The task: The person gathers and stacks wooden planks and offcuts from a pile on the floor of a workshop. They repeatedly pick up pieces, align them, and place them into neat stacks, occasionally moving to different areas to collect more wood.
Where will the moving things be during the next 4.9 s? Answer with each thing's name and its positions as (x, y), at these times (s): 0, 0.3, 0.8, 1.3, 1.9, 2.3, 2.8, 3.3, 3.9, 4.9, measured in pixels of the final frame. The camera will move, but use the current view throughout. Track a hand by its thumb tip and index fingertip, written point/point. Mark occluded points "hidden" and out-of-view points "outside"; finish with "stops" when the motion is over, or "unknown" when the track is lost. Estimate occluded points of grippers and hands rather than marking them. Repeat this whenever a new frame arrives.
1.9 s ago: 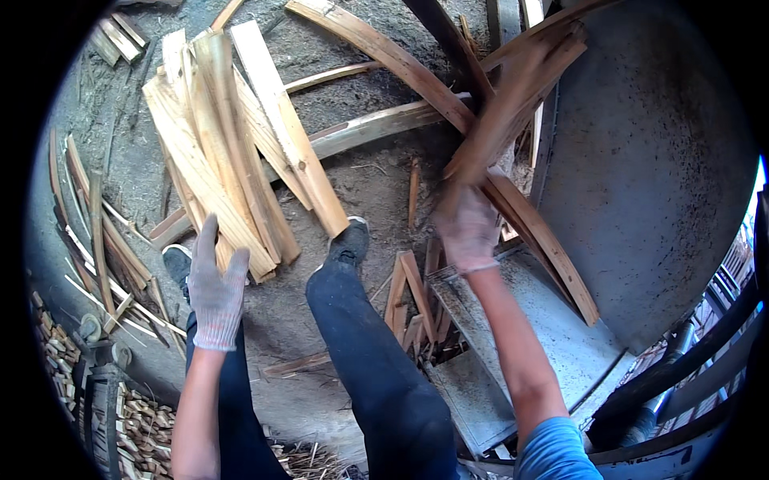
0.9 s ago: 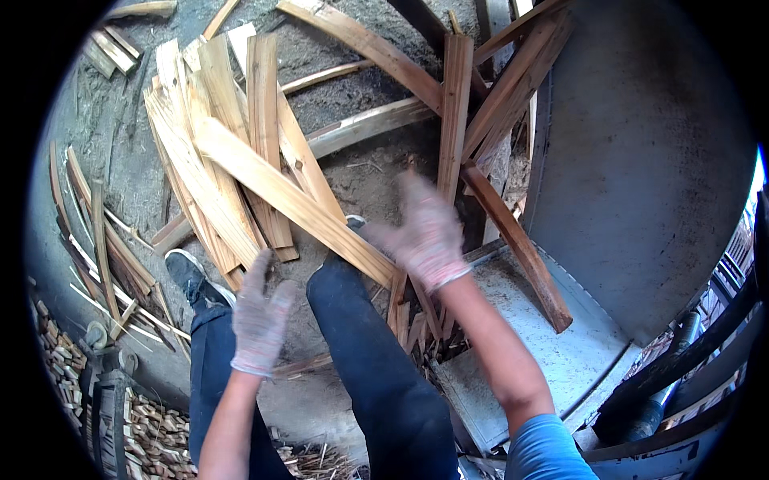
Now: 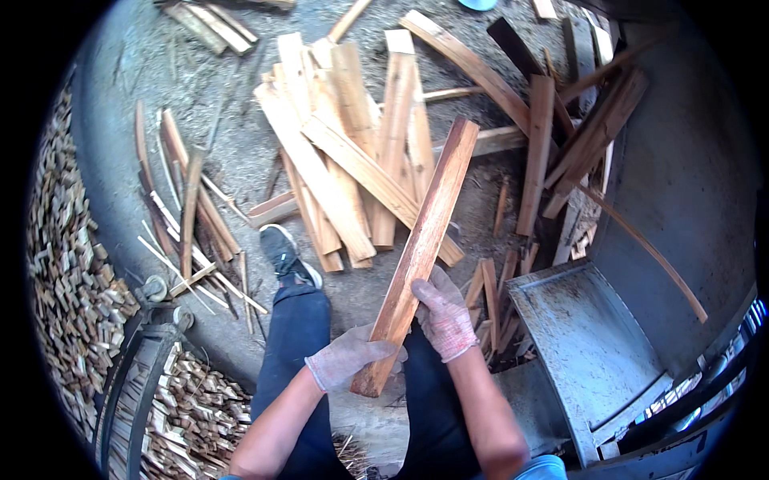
thick reddish bark-edged plank: (421, 252) (325, 228) (236, 246) (291, 254) outside outside hidden hidden hidden hidden
left hand: (395, 347)/(400, 344) (376, 332)/(387, 328) (335, 318)/(364, 310) (338, 329)/(339, 313) (360, 396)/(367, 385) (257, 373)/(256, 347) (427, 394)/(406, 349) (387, 391)/(367, 351) (314, 420)/(305, 396) (461, 246)/(444, 229)
right hand: (418, 282)/(412, 265) (388, 269)/(380, 249) (352, 264)/(344, 251) (354, 270)/(367, 253) (361, 342)/(347, 333) (371, 430)/(375, 407) unknown

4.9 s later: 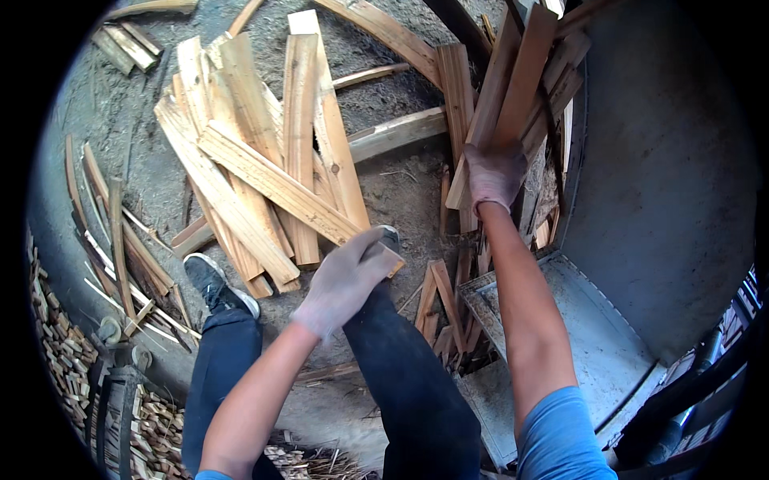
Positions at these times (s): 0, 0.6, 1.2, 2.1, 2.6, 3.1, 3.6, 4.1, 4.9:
pair of pale planks: (511, 102) (435, 147) (239, 150) stops
narrow dark bark strip: (550, 126) (550, 126) (550, 126) (255, 197) (302, 196) (344, 178) (360, 149) (364, 160) (117, 265)
light brown planks: hidden hidden (536, 103) (525, 124) (486, 135) (463, 173) (449, 147) (407, 154) (273, 165)
left hand: (390, 259)/(371, 237) (433, 179)/(415, 175) (242, 239)/(212, 218) (286, 225)/(275, 209) (334, 242)/(322, 224) (368, 221)/(360, 205) (376, 173)/(365, 162) (391, 183)/(384, 169) (142, 277)/(142, 265)
right hand: (465, 151)/(516, 147) (428, 166)/(426, 165) (453, 148)/(490, 134) (510, 111)/(546, 117) (468, 153)/(497, 160) (442, 180)/(448, 185) (423, 160)/(430, 165) (390, 172)/(387, 161) (339, 141)/(373, 92)

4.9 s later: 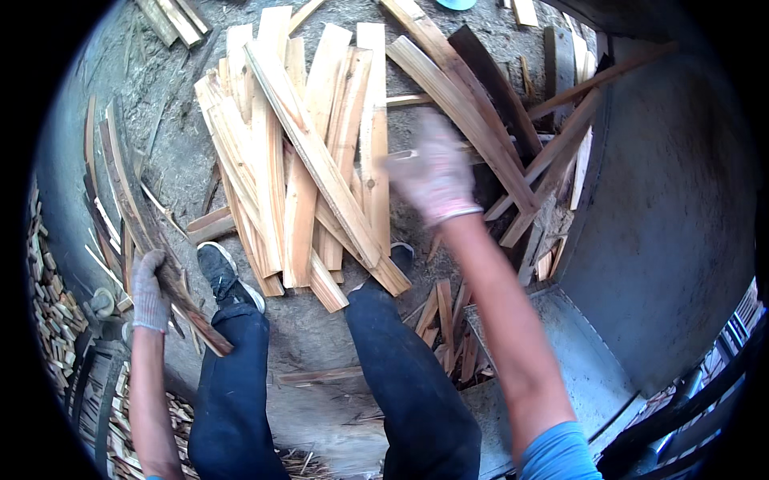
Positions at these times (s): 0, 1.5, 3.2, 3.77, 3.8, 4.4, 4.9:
narrow dark bark strip: (142, 234) (186, 197) hidden hidden hidden hidden hidden
speckled wide planks: (555, 150) (550, 166) (354, 194) stops
pale grooved plank: hidden hidden hidden (416, 168) (416, 164) (326, 163) (312, 131)
dark reddish bark slab: (495, 86) (495, 86) (495, 86) (495, 86) (495, 86) (495, 86) (478, 105)
left hand: (161, 249)/(162, 237) (364, 281)/(340, 232) (325, 240)/(271, 208) (310, 215)/(287, 177) (312, 216)/(289, 177) (324, 159)/(263, 127) (322, 160)/(274, 121)
right hand: (391, 159)/(428, 119) (507, 179)/(542, 182) (401, 229)/(417, 213) (442, 204)/(476, 187) (443, 196)/(475, 179) (342, 173)/(359, 159) (520, 165)/(557, 156)

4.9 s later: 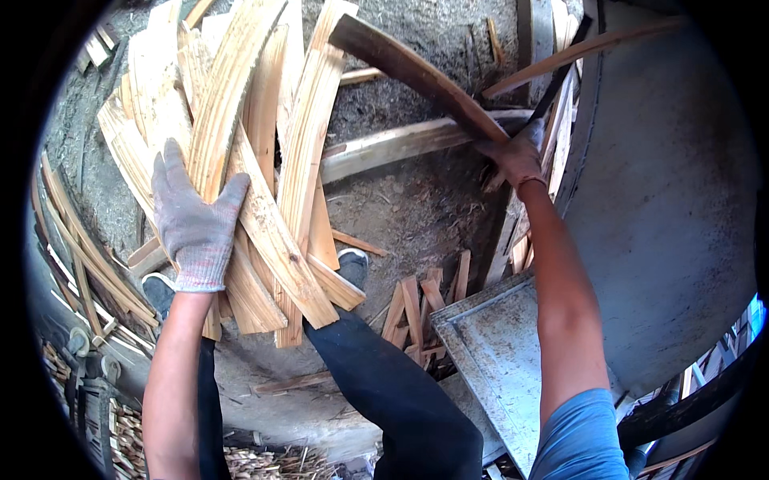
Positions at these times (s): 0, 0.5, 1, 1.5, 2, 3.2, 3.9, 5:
pale grooved plank: (216, 144) (223, 144) (218, 175) (218, 175) (218, 175) (218, 175) (218, 175) hidden
dark reddish bark slab: (427, 78) (472, 156) (172, 179) (119, 283) (104, 318) (91, 251) stops
long thin slat: (577, 52) (577, 52) (577, 52) (596, 53) (580, 53) (308, 160) hidden hidden
narrow tan plank: hidden hidden hidden hidden hidden (528, 99) (341, 143) hidden
large bundle of pale planks: (228, 162) (228, 162) (228, 162) (228, 162) (228, 162) (228, 162) (233, 176) (250, 206)
left hand: (234, 177)/(171, 143) (238, 173)/(173, 140) (307, 307)/(284, 232) (140, 281)/(152, 276) (111, 300)/(124, 294) (189, 259)/(155, 243) (142, 199)/(159, 202) (163, 223)/(183, 203)
right hand: (481, 145)/(526, 131) (421, 196)/(438, 198) (297, 316)/(313, 274) (567, 52)/(575, 67) (543, 72)/(564, 56) (452, 147)/(502, 141) (367, 242)/(378, 219) (350, 217)/(321, 220)

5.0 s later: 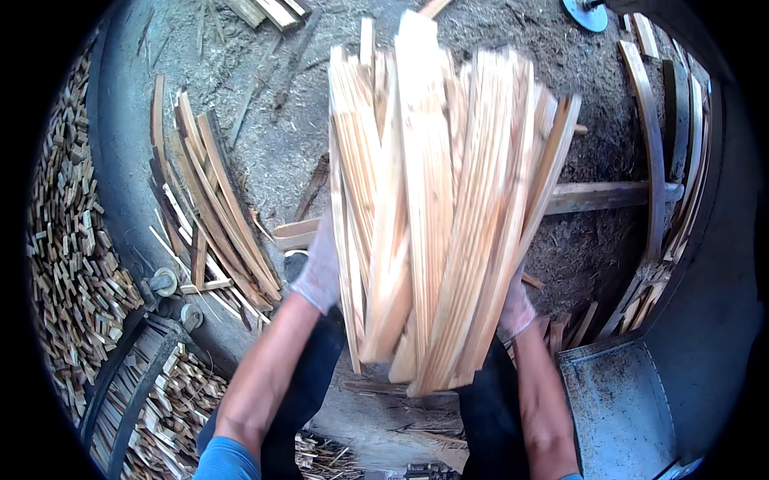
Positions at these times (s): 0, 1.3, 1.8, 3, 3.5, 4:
large bundle of pale planks: (433, 216) (421, 271) (271, 327) hidden hidden hidden
left hand: (346, 208)/(366, 194) (292, 288)/(333, 265) (117, 394)/(159, 360) unknown
right hand: (525, 249)/(486, 245) (557, 293)/(513, 257) unknown

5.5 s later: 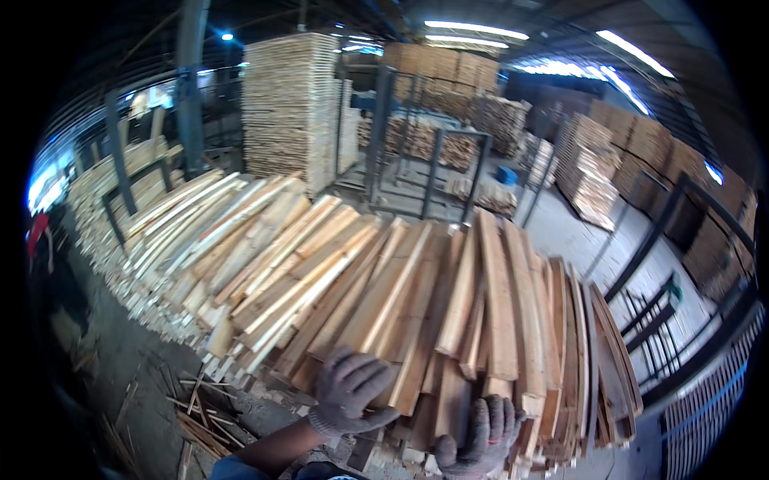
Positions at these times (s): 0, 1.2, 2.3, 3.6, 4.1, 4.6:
large bundle of pale planks: (481, 318) (364, 303) hidden hidden hidden hidden
left hand: (400, 411)/(386, 372) (294, 469)/(288, 458) outside outside outside (123, 465)/(132, 470)

